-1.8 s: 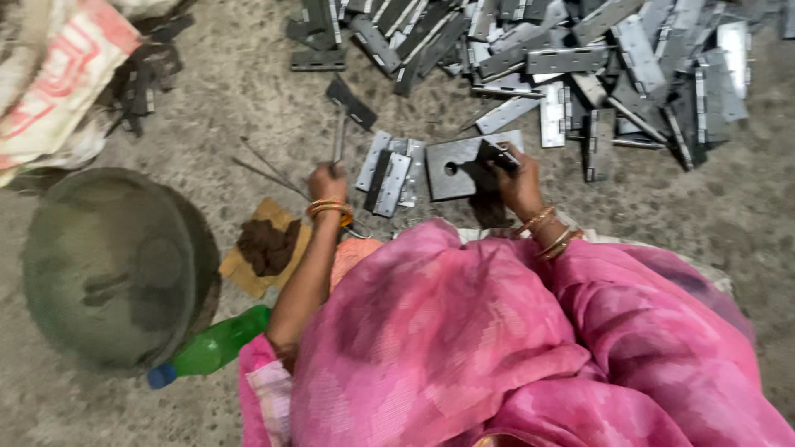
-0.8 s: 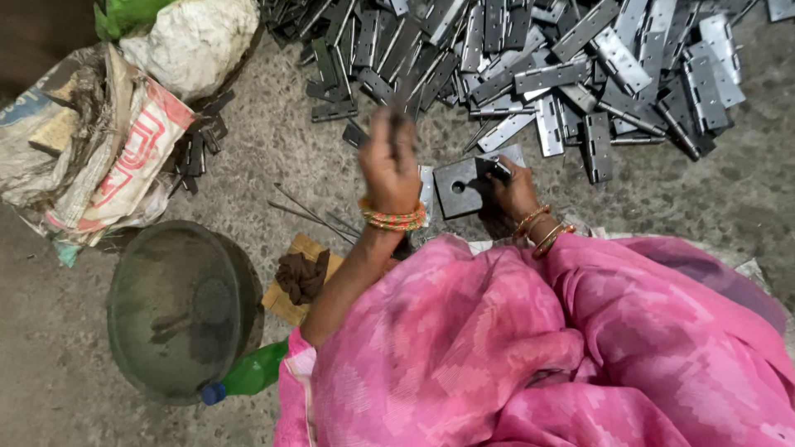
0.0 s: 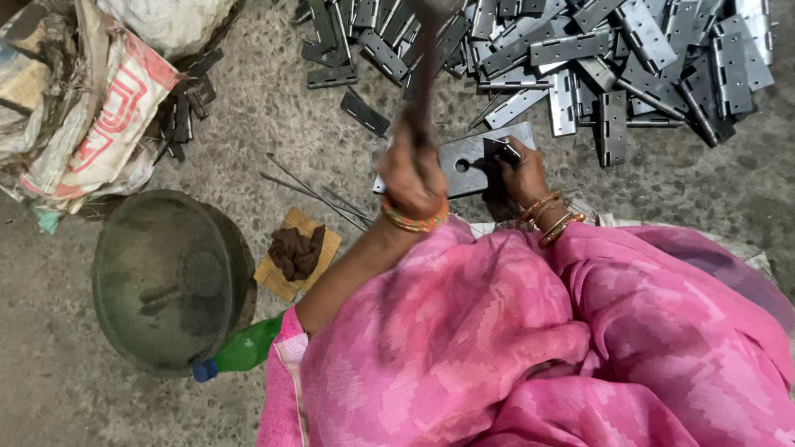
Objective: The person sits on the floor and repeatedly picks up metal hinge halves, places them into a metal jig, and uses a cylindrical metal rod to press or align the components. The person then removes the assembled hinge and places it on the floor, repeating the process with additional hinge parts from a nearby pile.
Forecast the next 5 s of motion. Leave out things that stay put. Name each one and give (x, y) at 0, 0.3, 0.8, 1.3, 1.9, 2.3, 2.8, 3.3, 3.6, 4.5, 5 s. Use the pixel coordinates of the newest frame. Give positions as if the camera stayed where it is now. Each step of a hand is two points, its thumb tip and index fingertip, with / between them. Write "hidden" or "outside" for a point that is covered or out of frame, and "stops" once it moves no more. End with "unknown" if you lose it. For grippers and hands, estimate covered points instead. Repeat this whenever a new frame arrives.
long steel bolt rod: (424, 81) (484, 152) (336, 175) (360, 172) stops
steel butt hinge: (502, 150) (508, 152) (509, 159) (472, 183) (420, 165) (384, 148) (403, 177) stops
steel butt hinge: (364, 113) (364, 113) (364, 113) (364, 113) (364, 113) (364, 113) (364, 113) (355, 106) (354, 112) (377, 61) (458, 145)
left hand: (430, 149)/(421, 116) (467, 179)/(465, 161) (345, 195)/(338, 190) (452, 175)/(440, 163) (410, 176)/(407, 175) (383, 164)/(380, 160) (375, 140)/(376, 123) (372, 129)/(379, 113) (374, 133)/(366, 115) (387, 85)/(366, 65) (462, 167)/(445, 157)
right hand: (500, 159)/(495, 144) (500, 155)/(501, 139) (505, 161)/(504, 156) (474, 180)/(475, 175) (525, 183)/(525, 169) (464, 223)/(451, 199) (464, 276)/(454, 268) (480, 273)/(472, 265) (483, 274)/(476, 265) (492, 274)/(489, 266) (478, 280)/(477, 270)

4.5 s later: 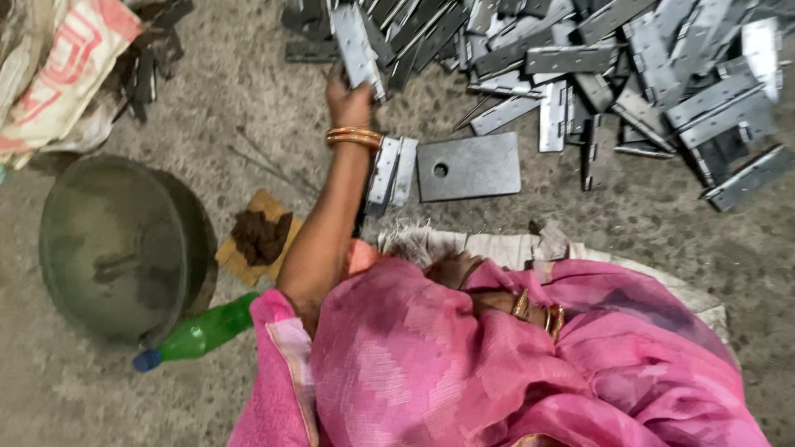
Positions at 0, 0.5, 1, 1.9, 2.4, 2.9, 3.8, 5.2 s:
long steel bolt rod: (319, 179) (319, 179) (319, 179) (342, 178) (331, 169) (432, 85) (502, 132) (396, 90)
steel butt hinge: (355, 48) (441, 147) (474, 159) (532, 157) (526, 155) (516, 152) (499, 162) (483, 166)
left hand: (369, 72)/(348, 46) (443, 168)/(427, 154) (479, 185)/(467, 157) (359, 204)/(338, 184) (338, 190)/(331, 183) (401, 115)/(399, 107) (464, 148)/(472, 129) (390, 148)/(393, 134)
right hand: (462, 278)/(461, 268) (446, 283)/(447, 272) (501, 190)/(493, 183) (520, 179)/(544, 157) (526, 174)/(540, 157) (511, 174)/(522, 160) (506, 184)/(505, 171) (468, 186)/(516, 152)

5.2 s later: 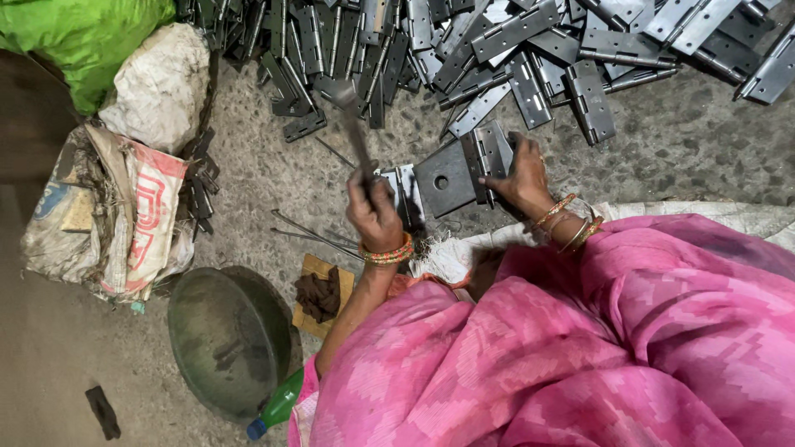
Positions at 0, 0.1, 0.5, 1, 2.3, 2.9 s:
long steel bolt rod: (356, 139) (358, 163) (448, 181) (446, 194) stops
left hand: (382, 184)/(381, 171) (388, 189)/(385, 175) (432, 206)/(428, 196) (440, 221)/(434, 207) (442, 221)/(438, 212) (440, 231)/(432, 226)
right hand: (482, 183)/(517, 132) (481, 182)/(516, 130) (492, 181)/(514, 138) (511, 163)/(523, 148) (514, 169)/(530, 155) (508, 172)/(514, 161)

